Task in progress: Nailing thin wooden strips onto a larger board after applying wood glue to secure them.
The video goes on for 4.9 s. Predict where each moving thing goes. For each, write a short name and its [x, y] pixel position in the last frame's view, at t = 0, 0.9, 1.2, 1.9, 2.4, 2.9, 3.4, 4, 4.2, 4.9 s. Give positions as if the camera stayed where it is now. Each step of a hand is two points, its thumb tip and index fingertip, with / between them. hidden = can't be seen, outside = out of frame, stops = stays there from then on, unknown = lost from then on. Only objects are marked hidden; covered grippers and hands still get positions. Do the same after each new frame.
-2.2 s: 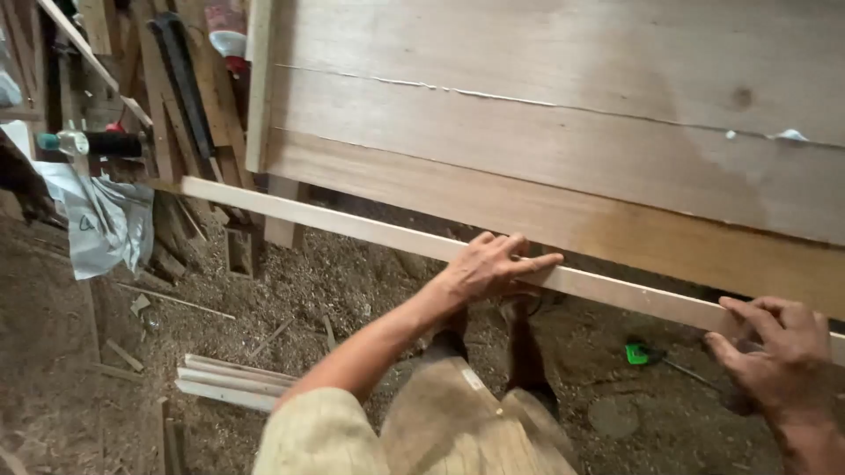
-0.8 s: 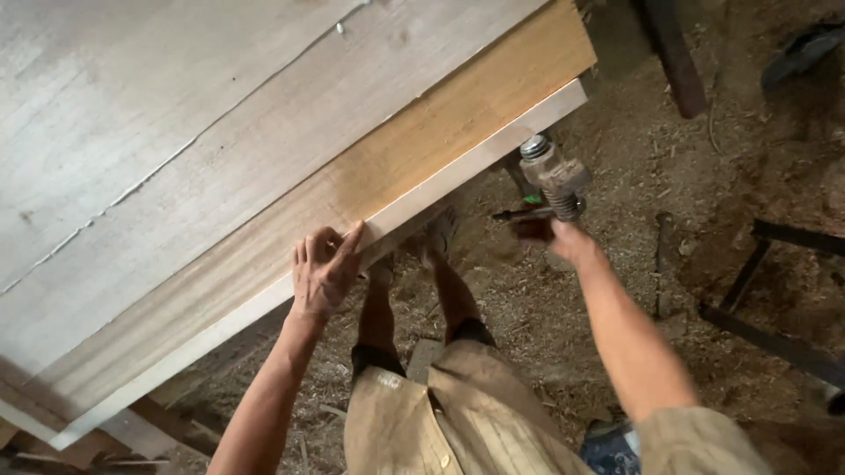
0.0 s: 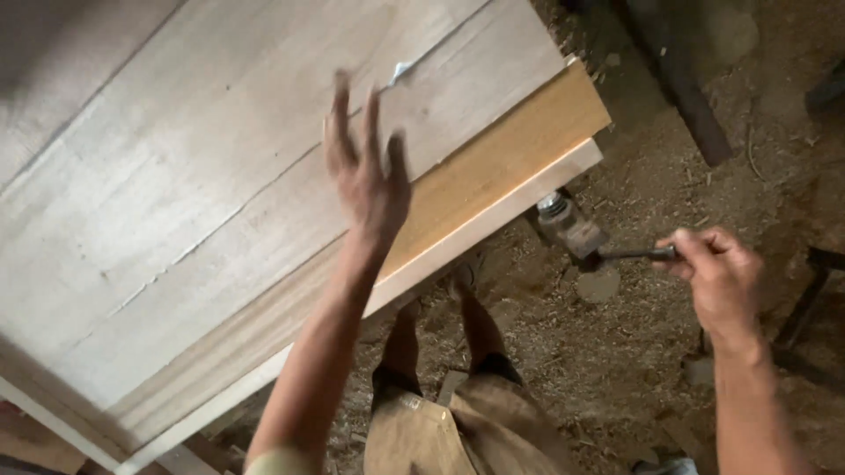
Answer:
metal screw clamp with bar handle: [574, 231] [561, 246] [560, 241] [566, 235] [573, 234] [577, 233] [576, 232] [575, 234] [574, 229] [572, 227]
left hand: [398, 127]/[370, 92] [462, 96]/[422, 34] [456, 97]/[414, 32] outside outside [417, 152]/[430, 176] [570, 254]/[591, 263] [520, 295]/[526, 306] [329, 220]/[270, 199] [314, 202]/[246, 164]
right hand: [680, 235]/[677, 246] [503, 279]/[502, 292] [513, 230]/[499, 242] [598, 264]/[599, 251] [743, 211]/[754, 213] [624, 252]/[645, 253] [626, 255]/[631, 282] [620, 271]/[599, 269] [605, 264]/[626, 274] [544, 255]/[541, 267]

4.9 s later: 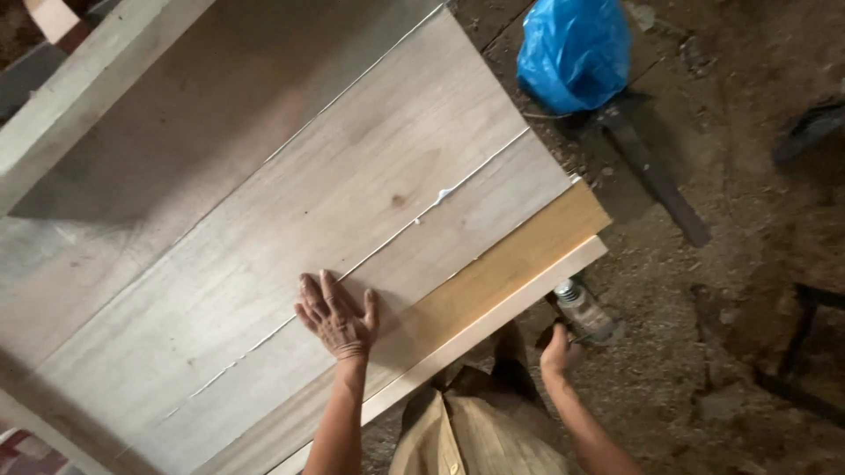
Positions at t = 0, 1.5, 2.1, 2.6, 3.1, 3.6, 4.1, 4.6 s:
claw hammer with wooden handle: [648, 172] hidden [536, 177] [518, 181] [447, 189] outside outside outside
left hand: [373, 296]/[323, 272] [419, 238]/[370, 235] [401, 250]/[370, 238] stops

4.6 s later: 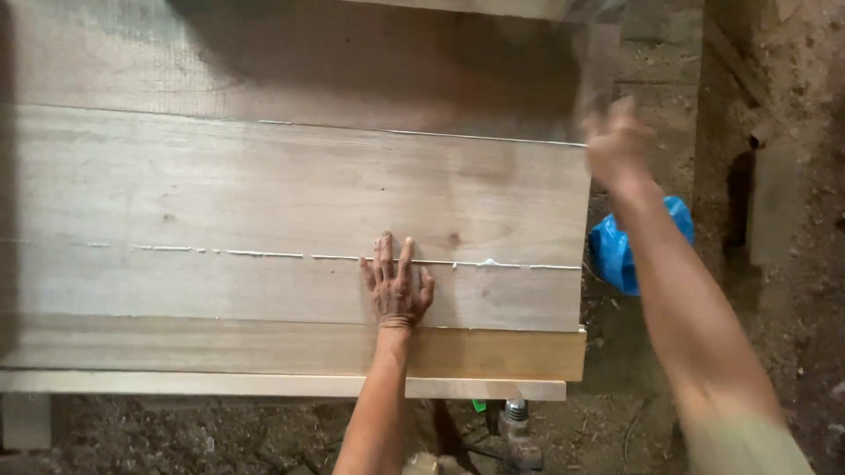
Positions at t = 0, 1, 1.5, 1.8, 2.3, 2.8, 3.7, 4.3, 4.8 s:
claw hammer with wooden handle: [601, 92] [597, 126] [648, 332] [576, 380] [566, 368] [567, 367] [687, 331] [610, 141] [602, 111]
right hand: [602, 115]/[618, 115] [599, 147]/[614, 152] [640, 372]/[642, 367] [587, 417]/[596, 413] [573, 407]/[580, 394] [591, 410]/[591, 404] [627, 362]/[632, 352] [602, 171]/[613, 174] [592, 131]/[596, 147]

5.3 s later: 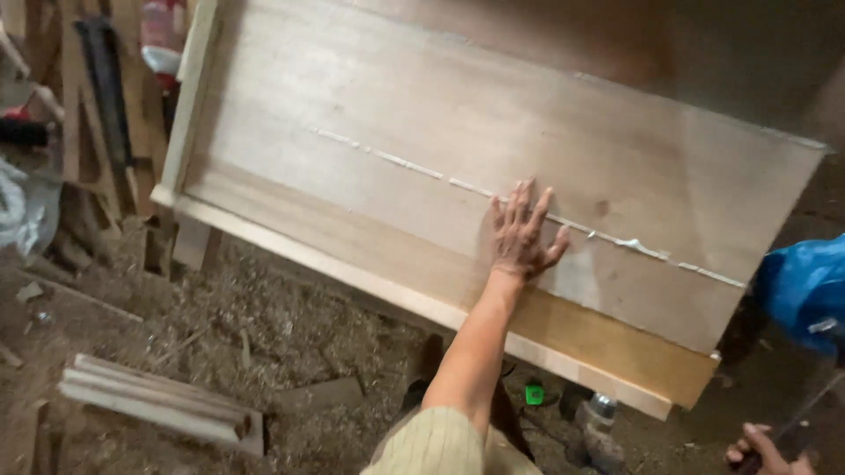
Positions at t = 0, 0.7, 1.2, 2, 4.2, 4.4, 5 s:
metal screw clamp with bar handle: [597, 433] [588, 432] [594, 436] [595, 447] [604, 418] [604, 418] [581, 427]
claw hammer with wooden handle: [808, 409] [724, 412] stops
left hand: [563, 231]/[551, 189] [512, 415]/[516, 412] [519, 376]/[525, 378] [558, 417]/[565, 416] [599, 253]/[589, 221] [600, 266]/[587, 244] [542, 286]/[537, 285]
right hand: [746, 421]/[764, 434] [563, 457]/[566, 461] [556, 447]/[556, 456] outside/[579, 468] [523, 261]/[525, 256] [522, 274]/[525, 271] unknown

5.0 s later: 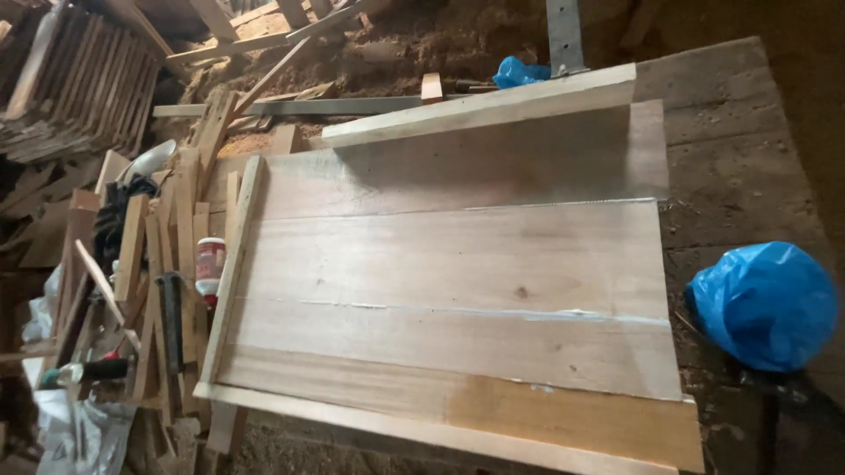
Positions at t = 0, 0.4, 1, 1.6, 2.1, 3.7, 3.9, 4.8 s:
claw hammer with wooden handle: [772, 468] [772, 468] [772, 468] [772, 468] [772, 468] outside outside [382, 322]
left hand: [538, 385]/[534, 386] outside outside [602, 384]/[591, 335] [497, 337]/[480, 297] [494, 344]/[470, 302] [415, 341]/[385, 316] [337, 324]/[309, 311]

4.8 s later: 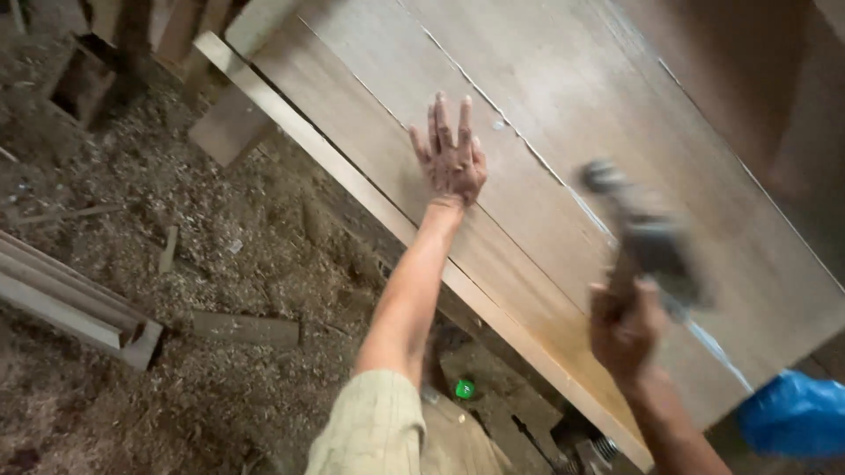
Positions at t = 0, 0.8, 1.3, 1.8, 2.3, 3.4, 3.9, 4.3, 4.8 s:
claw hammer with wooden handle: [631, 257] [601, 293] [536, 310] [407, 254] [130, 110] outside stops
left hand: [474, 139]/[466, 98] [470, 140]/[470, 93] [476, 141]/[473, 93] [325, 186]/[320, 145] [169, 384]/[163, 363] outside/[11, 138] outside outside outside
right hand: [599, 280]/[605, 284] [567, 309]/[581, 287] [528, 350]/[531, 347] [396, 307]/[408, 298] [67, 114]/[88, 129] outside outside [138, 16]/[191, 40] outside

